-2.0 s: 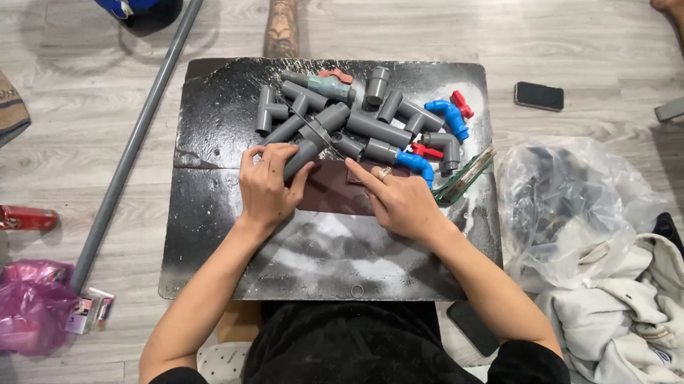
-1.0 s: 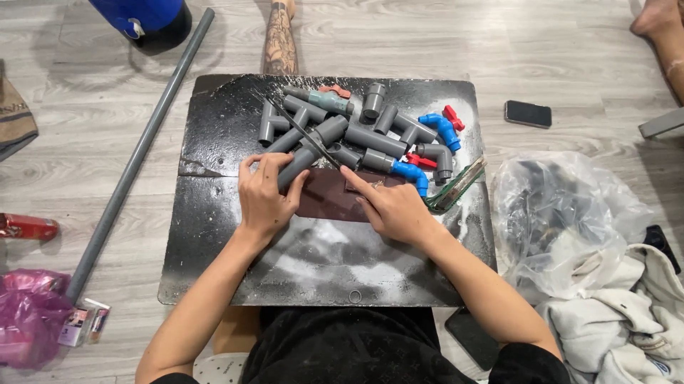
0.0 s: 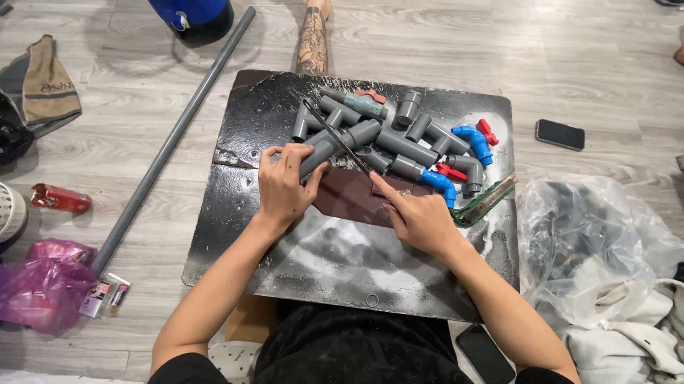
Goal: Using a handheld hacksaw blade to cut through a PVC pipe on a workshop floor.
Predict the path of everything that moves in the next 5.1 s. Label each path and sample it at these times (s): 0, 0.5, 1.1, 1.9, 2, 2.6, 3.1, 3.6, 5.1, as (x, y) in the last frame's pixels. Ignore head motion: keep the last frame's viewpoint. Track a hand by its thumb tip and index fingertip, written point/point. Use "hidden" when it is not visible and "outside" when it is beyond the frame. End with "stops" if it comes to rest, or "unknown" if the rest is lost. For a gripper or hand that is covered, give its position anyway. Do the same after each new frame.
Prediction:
short grey PVC pipe: (317, 157) (315, 157) (333, 168) (335, 166) (331, 169) (334, 164) (334, 163) (331, 160) (325, 162)
left hand: (327, 161)/(311, 153) (324, 160)/(310, 150) (345, 173)/(331, 163) (346, 174)/(329, 154) (345, 177)/(325, 153) (344, 172)/(329, 155) (342, 173)/(329, 156) (340, 169)/(324, 151) (335, 165)/(321, 147)

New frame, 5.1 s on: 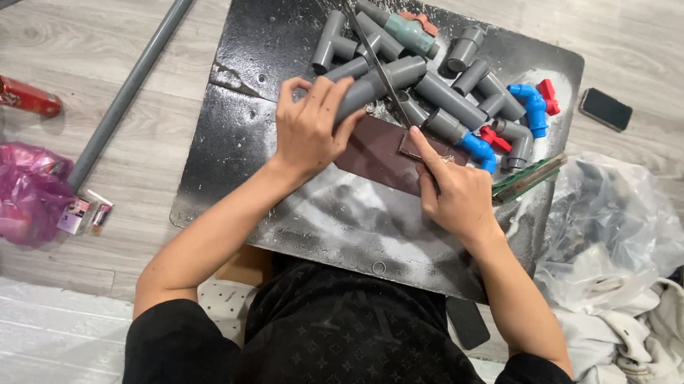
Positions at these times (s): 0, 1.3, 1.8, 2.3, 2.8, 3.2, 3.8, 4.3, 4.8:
short grey PVC pipe: (354, 98) (360, 113) (346, 106) (346, 100) (353, 111) (353, 113) (352, 104) (362, 111) (358, 104)
left hand: (366, 104)/(351, 78) (372, 126)/(358, 98) (364, 119)/(349, 90) (361, 113)/(343, 85) (363, 123)/(355, 91) (361, 124)/(353, 93) (364, 115)/(353, 85) (367, 122)/(360, 94) (365, 115)/(354, 84)

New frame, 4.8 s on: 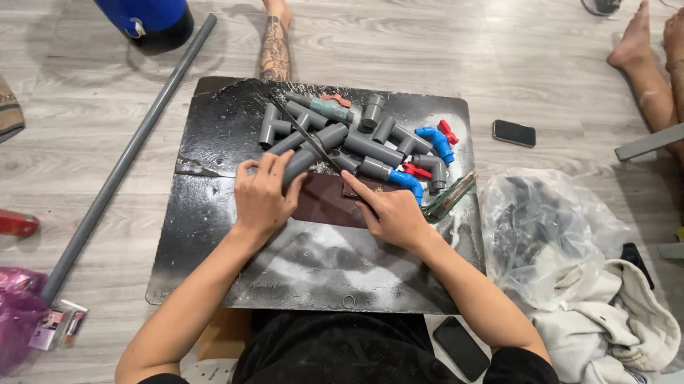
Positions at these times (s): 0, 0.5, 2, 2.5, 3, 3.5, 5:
hacksaw blade: (308, 137) (311, 144) (309, 137) (307, 138) (306, 140) (308, 141) (309, 151)
short grey PVC pipe: (297, 164) (289, 163) (281, 154) (290, 160) (290, 160) (291, 162) (282, 159)
left hand: (305, 171)/(291, 151) (301, 171)/(286, 149) (293, 159)/(277, 143) (299, 168)/(285, 149) (298, 167)/(285, 150) (301, 168)/(286, 151) (292, 164)/(273, 149)

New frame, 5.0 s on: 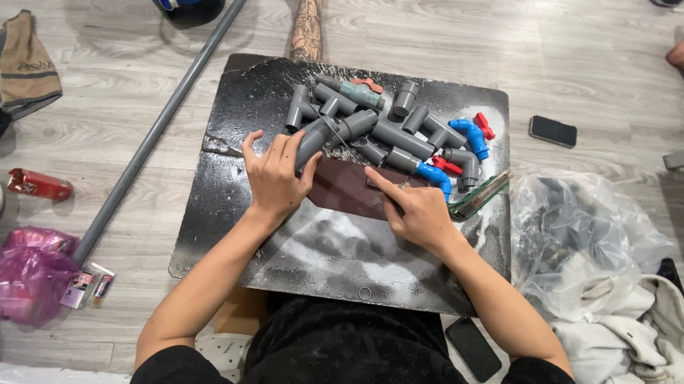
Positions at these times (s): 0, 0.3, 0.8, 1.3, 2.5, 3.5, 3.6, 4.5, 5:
hacksaw blade: (339, 138) (340, 137) (341, 139) (341, 136) (336, 131) (333, 133) (334, 132) (340, 129) (341, 124)
short grey PVC pipe: (310, 144) (314, 150) (312, 143) (319, 152) (325, 158) (312, 150) (314, 151) (320, 152) (320, 148)
left hand: (320, 150)/(302, 133) (325, 154)/(309, 135) (320, 151)/(303, 132) (329, 160)/(312, 138) (333, 165)/(322, 145) (319, 157)/(308, 136) (320, 157)/(309, 137) (329, 159)/(317, 139) (329, 155)/(318, 134)

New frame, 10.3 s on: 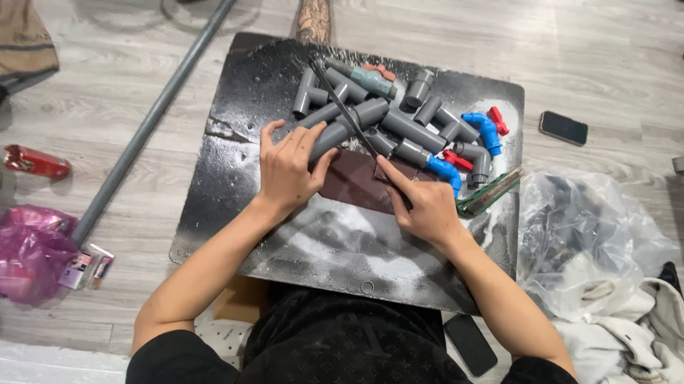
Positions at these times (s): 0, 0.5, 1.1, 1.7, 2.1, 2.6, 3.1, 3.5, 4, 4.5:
short grey PVC pipe: (327, 139) (329, 137) (334, 141) (331, 143) (325, 134) (328, 138) (329, 140) (326, 142) (335, 145) (342, 144)

